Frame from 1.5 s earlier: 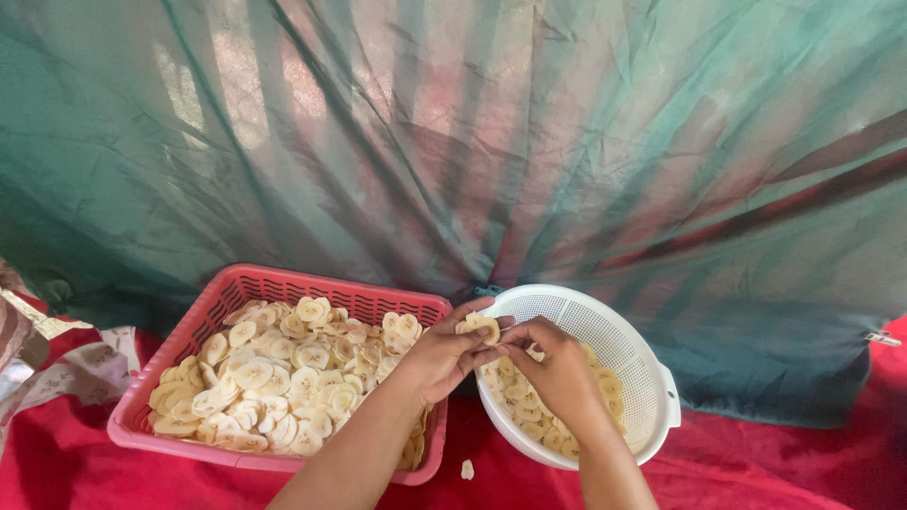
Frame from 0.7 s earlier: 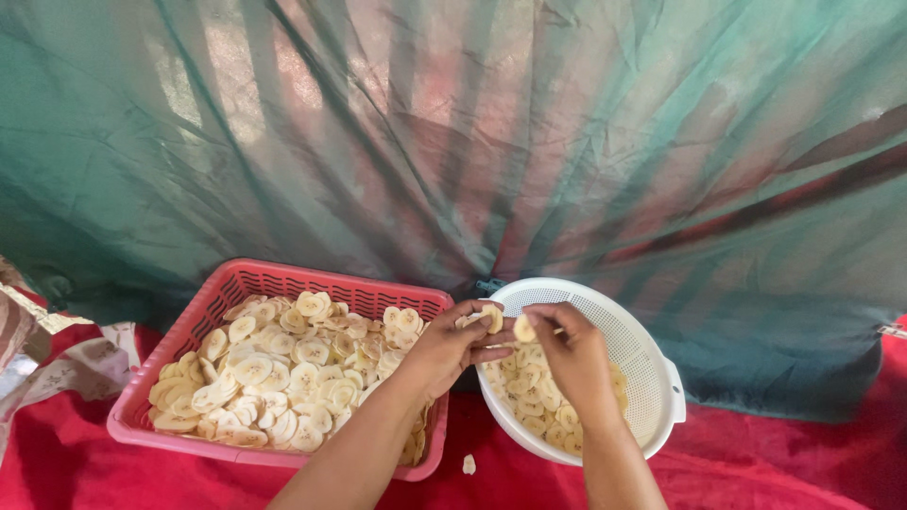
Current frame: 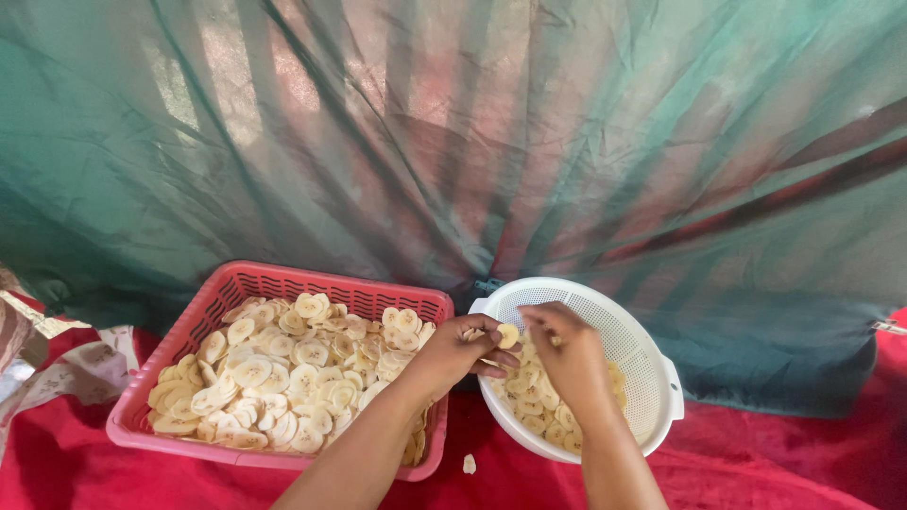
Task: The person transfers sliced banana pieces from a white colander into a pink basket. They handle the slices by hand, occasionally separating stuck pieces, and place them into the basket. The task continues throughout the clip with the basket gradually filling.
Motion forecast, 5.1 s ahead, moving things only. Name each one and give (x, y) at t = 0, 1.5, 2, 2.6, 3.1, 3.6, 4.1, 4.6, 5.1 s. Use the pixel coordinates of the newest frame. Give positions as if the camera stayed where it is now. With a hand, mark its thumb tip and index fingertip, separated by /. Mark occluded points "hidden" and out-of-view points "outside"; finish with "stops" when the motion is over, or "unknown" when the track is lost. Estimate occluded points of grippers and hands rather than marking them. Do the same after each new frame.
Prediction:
small stack of banana slices: (506, 336) (478, 339) (468, 324) hidden hidden hidden hidden hidden hidden
left hand: (498, 334)/(506, 338) (465, 291)/(517, 336) (452, 287)/(493, 309) (403, 382)/(419, 356) (428, 366)/(413, 355) (411, 423)/(408, 366) (398, 425)/(413, 370) (405, 417)/(418, 398) (378, 307)/(391, 309)
right hand: (529, 323)/(523, 306) (542, 316)/(551, 302) (500, 338)/(503, 325) (540, 311)/(546, 303) (539, 314)/(543, 304) (538, 312)/(542, 302) (541, 311)/(544, 302) (538, 312)/(542, 302) (523, 321)/(526, 309)

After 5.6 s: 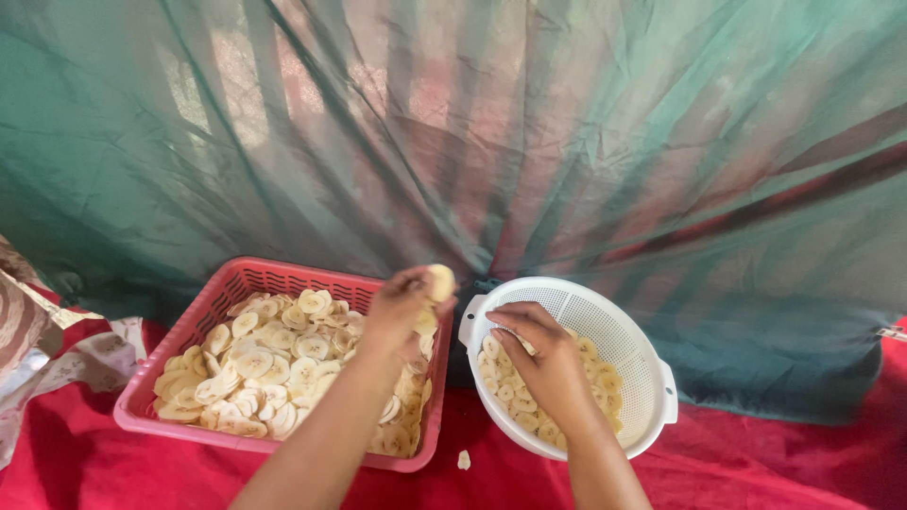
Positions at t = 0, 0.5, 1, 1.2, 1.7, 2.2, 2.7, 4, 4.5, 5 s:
handful of banana slices: (435, 290) (479, 337) (480, 337) (480, 337) (475, 340) (481, 338) stops
left hand: (427, 278)/(430, 269) (489, 318)/(496, 307) (490, 319)/(495, 310) (490, 321)/(495, 310) (492, 323)/(495, 312) (489, 321)/(496, 312) (493, 325)/(497, 312) (490, 331)/(498, 310) (496, 330)/(500, 312) (488, 333)/(499, 309)
right hand: (496, 335)/(491, 316) (500, 334)/(502, 314) (508, 330)/(505, 315) (506, 331)/(504, 315) (497, 344)/(499, 318) (508, 331)/(506, 320) (507, 334)/(505, 321) (552, 313)/(559, 299) (503, 342)/(500, 313) (542, 326)/(534, 301)

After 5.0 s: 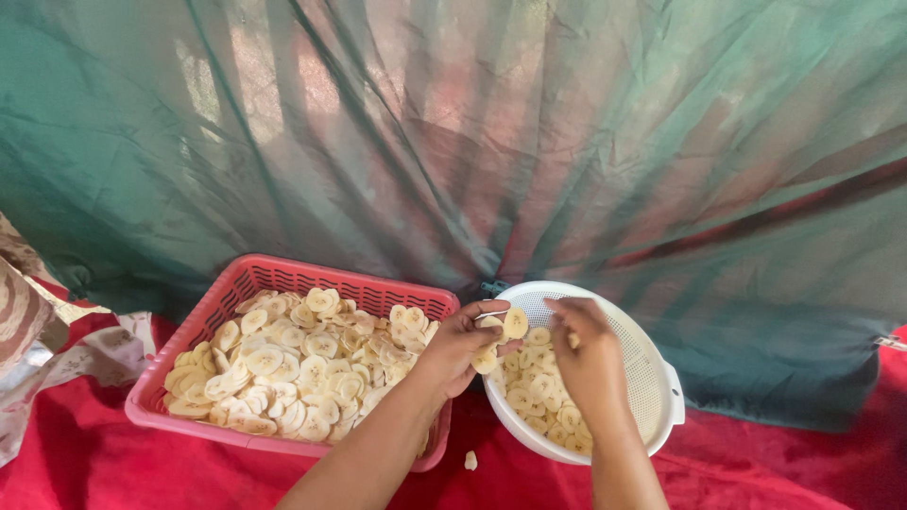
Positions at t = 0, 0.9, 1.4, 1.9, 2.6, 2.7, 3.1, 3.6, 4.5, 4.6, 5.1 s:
left hand: (499, 331)/(509, 308) (520, 339)/(520, 319) (520, 338)/(518, 319) (521, 338)/(517, 319) (513, 338)/(515, 320) (512, 337)/(516, 319) (480, 320)/(500, 301) (489, 348)/(492, 292) (470, 309)/(489, 287) (466, 304)/(485, 282) (477, 320)/(482, 275)
right hand: (554, 325)/(547, 301) (522, 328)/(532, 314) (524, 328)/(533, 313) (520, 330)/(531, 316) (544, 327)/(547, 303) (531, 331)/(527, 310) (524, 348)/(516, 323) (543, 330)/(536, 309) (549, 327)/(541, 305) (538, 332)/(534, 305) (502, 352)/(509, 340)

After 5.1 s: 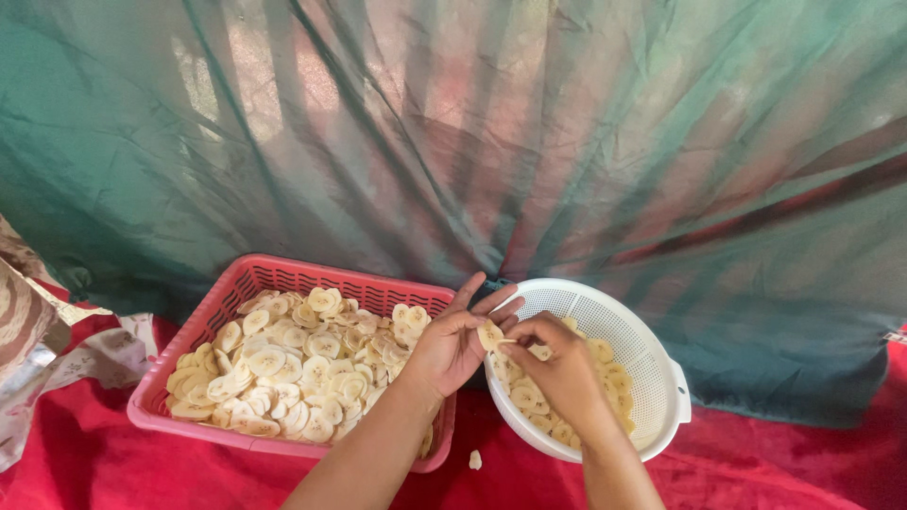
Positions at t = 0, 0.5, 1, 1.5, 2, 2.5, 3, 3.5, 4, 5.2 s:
small clump of banana slices: hidden hidden hidden hidden (379, 299) (521, 310) (519, 319) (506, 308) (514, 313) (519, 312)
left hand: (478, 318)/(483, 272) (461, 284)/(502, 274) (429, 244)/(454, 243) (356, 332)/(375, 321) (382, 310)/(390, 298) (514, 313)/(522, 298) (513, 315)/(517, 307) (500, 304)/(502, 293) (500, 311)/(515, 303) (503, 316)/(518, 305)
right hand: (503, 350)/(510, 337) (519, 346)/(523, 326) (550, 325)/(552, 317) (542, 337)/(545, 326) (543, 331)/(545, 319) (534, 326)/(533, 300) (533, 329)/(532, 312) (568, 324)/(567, 309) (556, 320)/(554, 305) (569, 318)/(574, 310)

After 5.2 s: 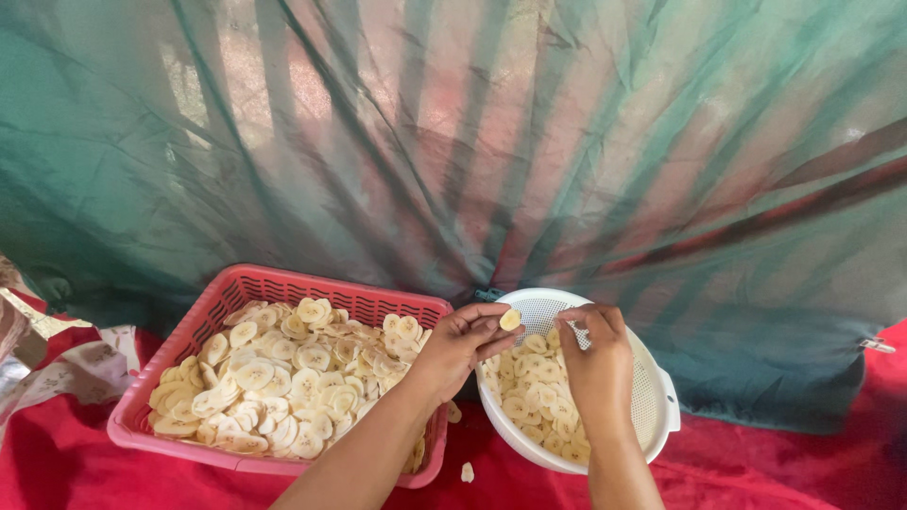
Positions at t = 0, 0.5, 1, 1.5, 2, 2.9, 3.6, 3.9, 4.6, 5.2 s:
cluster of stuck banana slices: (313, 310) (313, 310) (313, 310) (313, 310) (313, 310) (313, 310) hidden hidden (451, 296) (501, 326)
left hand: (494, 323)/(509, 312) (506, 337)/(521, 312) (515, 343)/(526, 317) (514, 336)/(522, 318) (517, 341)/(523, 319) (506, 332)/(506, 317) (330, 309)/(315, 292) (340, 313)/(309, 286) (439, 293)/(453, 288) (490, 320)/(507, 318)
right hand: (560, 323)/(564, 316) (521, 331)/(525, 320) (520, 333)/(530, 322) (527, 333)/(524, 320) (527, 334)/(526, 321) (561, 327)/(553, 306) (576, 315)/(581, 310) (564, 317)/(569, 309) (510, 341)/(507, 315) (513, 339)/(511, 324)

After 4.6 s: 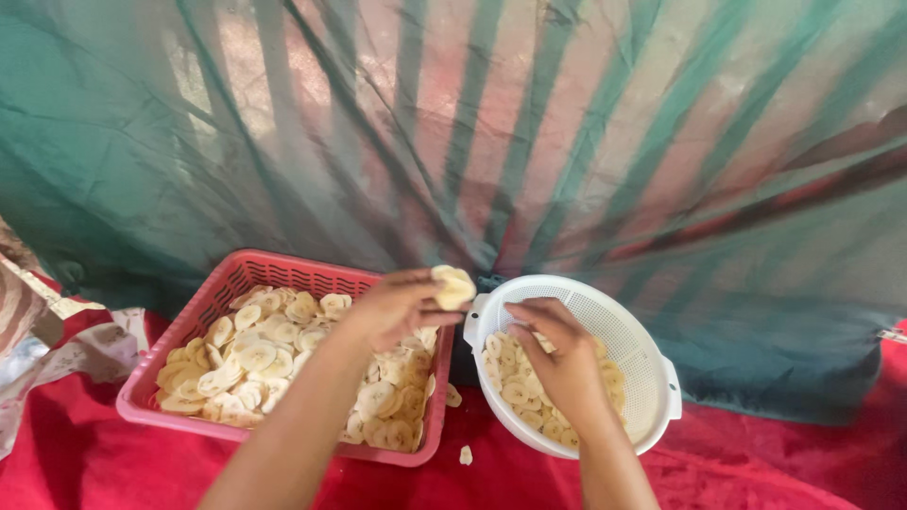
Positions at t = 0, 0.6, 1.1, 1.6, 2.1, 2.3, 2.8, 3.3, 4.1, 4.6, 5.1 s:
cluster of stuck banana slices: (452, 286) (502, 316) (506, 318) (499, 312) (499, 311) (498, 315) (489, 308) (495, 310) stops
left hand: (442, 284)/(456, 278) (493, 311)/(511, 309) (494, 316)/(509, 306) (494, 314)/(502, 299) (500, 313)/(507, 301) (503, 316)/(506, 302) (502, 318)/(500, 295) (514, 327)/(510, 297) (510, 334)/(520, 299) (503, 324)/(513, 294) (509, 329)/(516, 297)
right hand: (512, 332)/(509, 306) (515, 330)/(514, 315) (540, 313)/(533, 307) (514, 350)/(517, 308) (537, 315)/(531, 307) (538, 317)/(530, 312) (515, 341)/(512, 316) (523, 329)/(524, 309) (518, 331)/(526, 316) (562, 313)/(569, 305) (523, 329)/(533, 313)

